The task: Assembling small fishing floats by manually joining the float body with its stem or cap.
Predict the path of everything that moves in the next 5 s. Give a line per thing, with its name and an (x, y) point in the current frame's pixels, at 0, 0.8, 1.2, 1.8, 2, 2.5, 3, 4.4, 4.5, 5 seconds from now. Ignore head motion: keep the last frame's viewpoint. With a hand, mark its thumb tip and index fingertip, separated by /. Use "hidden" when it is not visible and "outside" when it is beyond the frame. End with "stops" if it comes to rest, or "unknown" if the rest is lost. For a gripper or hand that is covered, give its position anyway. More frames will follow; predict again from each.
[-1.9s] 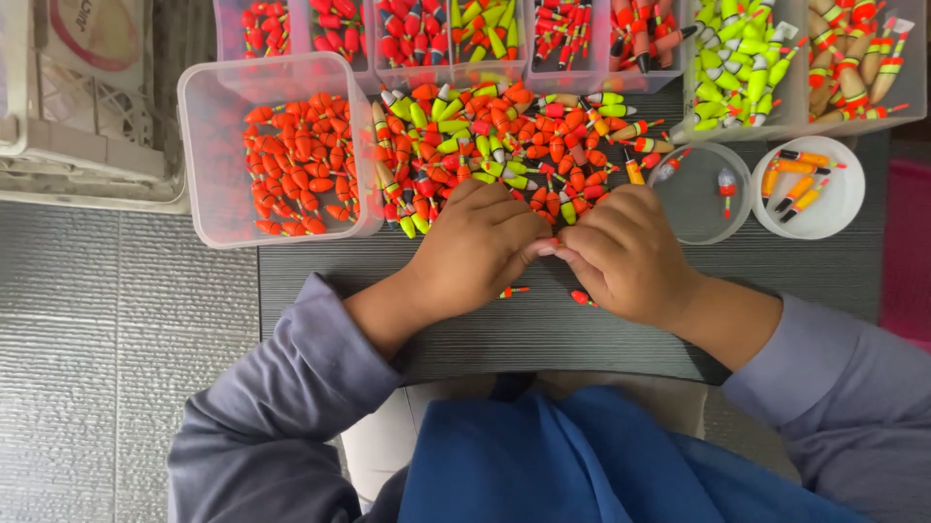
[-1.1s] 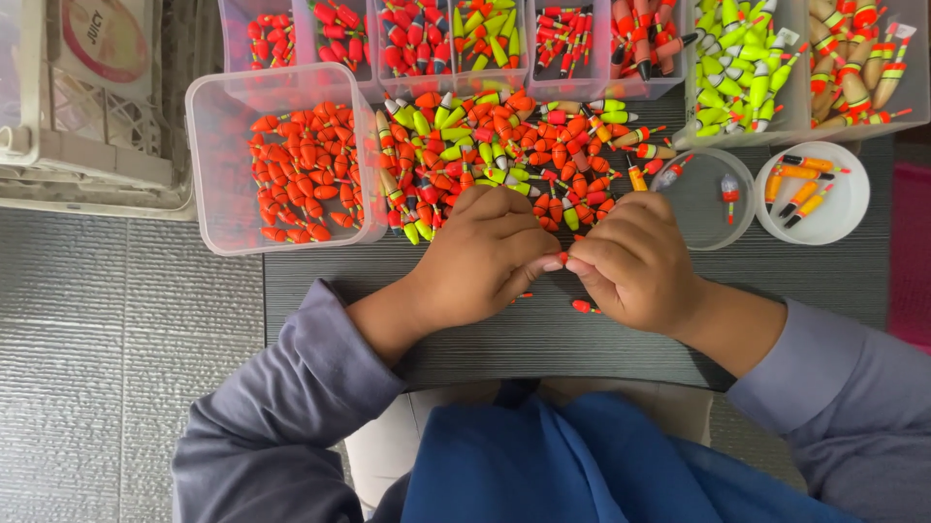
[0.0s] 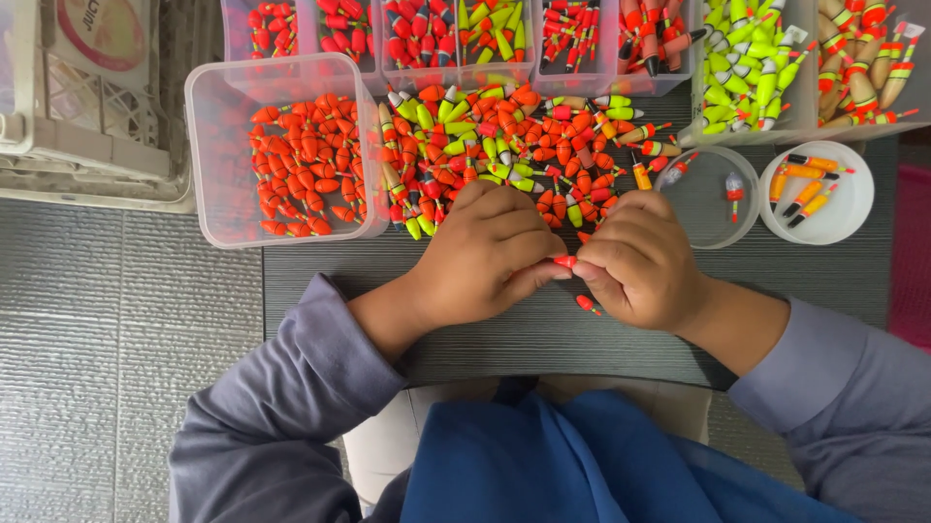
small red fishing float: (564, 261) (565, 265) (566, 262) (515, 231) (262, 16) hidden hidden hidden hidden hidden
left hand: (570, 269)/(559, 250) (575, 279)/(566, 252) (572, 272)/(561, 251) (513, 233)/(511, 217) (270, 30)/(246, 36) (552, 240)/(559, 215) (546, 222)/(541, 214) stops
right hand: (574, 267)/(579, 262) (579, 273)/(582, 268) (577, 271)/(580, 265) (581, 260)/(566, 228) (557, 247)/(561, 224) (559, 219)/(574, 204) (563, 230)/(565, 215) (554, 238)/(570, 201) (560, 231)/(568, 208) (560, 232)/(565, 210)

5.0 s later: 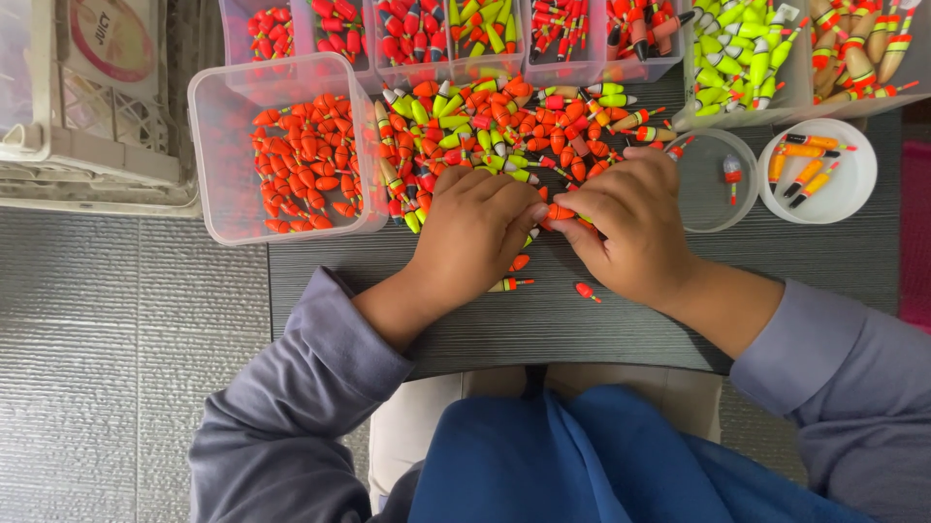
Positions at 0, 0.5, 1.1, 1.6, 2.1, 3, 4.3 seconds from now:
left hand: (542, 207)/(535, 203) (542, 208)/(534, 207) (546, 211)/(539, 209) (542, 207)/(538, 202) (548, 211)/(540, 209) (525, 215)/(535, 197) (532, 217)/(527, 217)
right hand: (553, 219)/(557, 197) (553, 218)/(560, 196) (552, 224)/(562, 204) (557, 221)/(566, 199) (566, 220)/(584, 218) (540, 222)/(554, 199) (550, 231)/(565, 221)

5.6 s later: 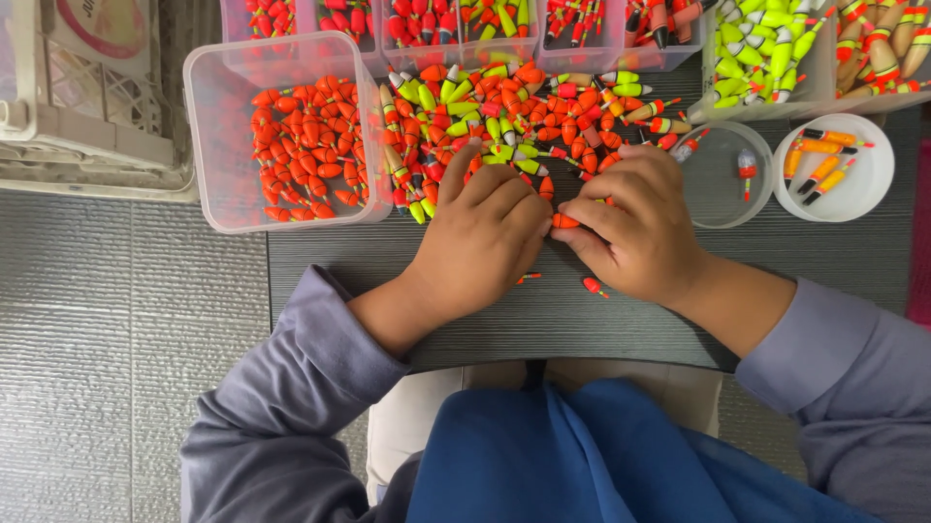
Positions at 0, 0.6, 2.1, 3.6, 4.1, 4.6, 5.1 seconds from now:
left hand: (540, 215)/(533, 218) (543, 215)/(535, 216) (536, 206)/(537, 211) (374, 125)/(338, 110) (527, 213)/(525, 219) (519, 217)/(525, 219) (533, 213)/(525, 217)
right hand: (554, 231)/(568, 212) (556, 230)/(572, 214) (561, 216)/(567, 205) (552, 203)/(553, 192) (559, 216)/(561, 201) (562, 212)/(558, 205) (560, 212)/(558, 198)

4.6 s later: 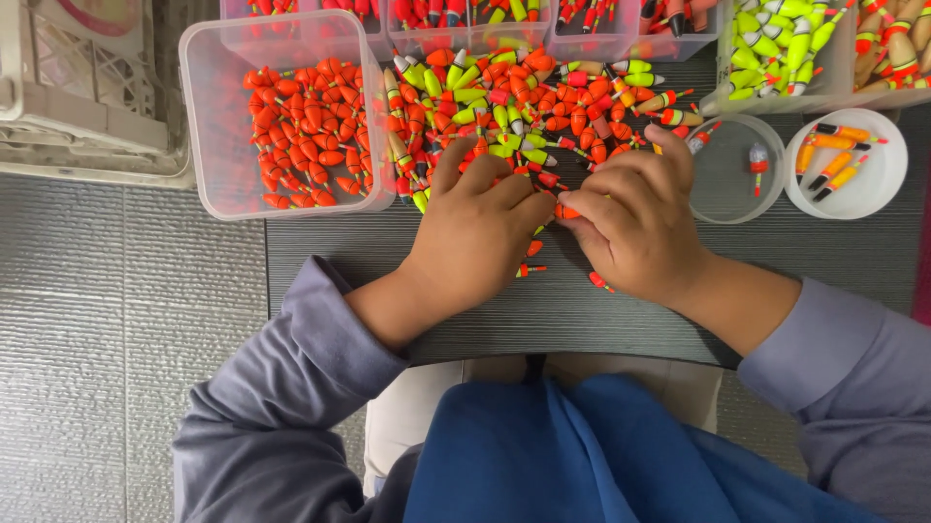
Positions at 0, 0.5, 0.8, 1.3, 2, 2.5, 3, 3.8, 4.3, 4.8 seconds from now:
left hand: (526, 211)/(533, 213) (542, 207)/(534, 210) (529, 215)/(542, 209) (528, 210)/(543, 206) (553, 212)/(543, 206) stops
right hand: (571, 206)/(568, 199) (569, 207)/(567, 192) (571, 212)/(574, 204) (563, 223)/(572, 204) stops

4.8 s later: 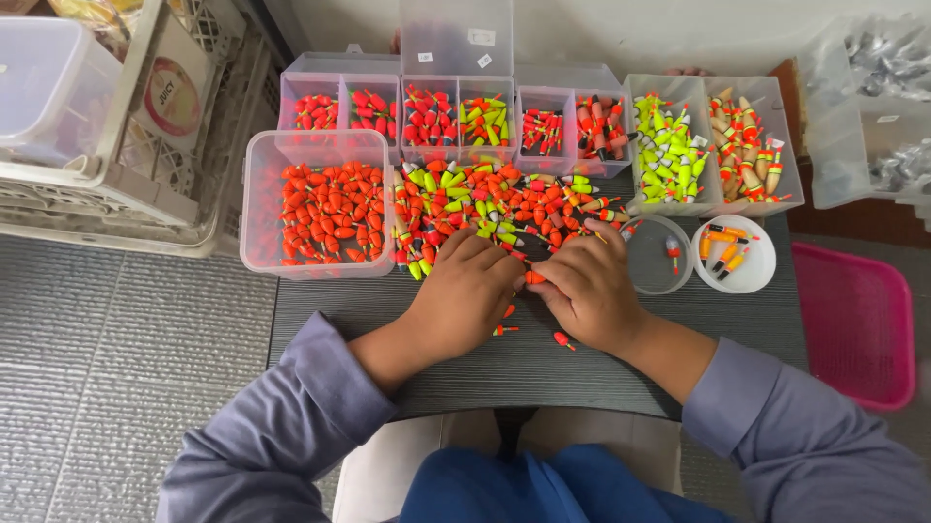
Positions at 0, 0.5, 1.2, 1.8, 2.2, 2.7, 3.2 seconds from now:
orange oval fishing float: hidden hidden hidden (521, 291) (528, 280) stops
left hand: (522, 281)/(516, 277) (347, 186)/(338, 198) (505, 329)/(499, 300) (517, 301)/(505, 278) (516, 276)/(502, 276) (522, 274)/(514, 274) (508, 269)/(513, 272)
right hand: (528, 284)/(536, 267) (537, 272)/(543, 261) (526, 272)/(530, 255) (512, 294)/(522, 278) (526, 284)/(527, 271) stops

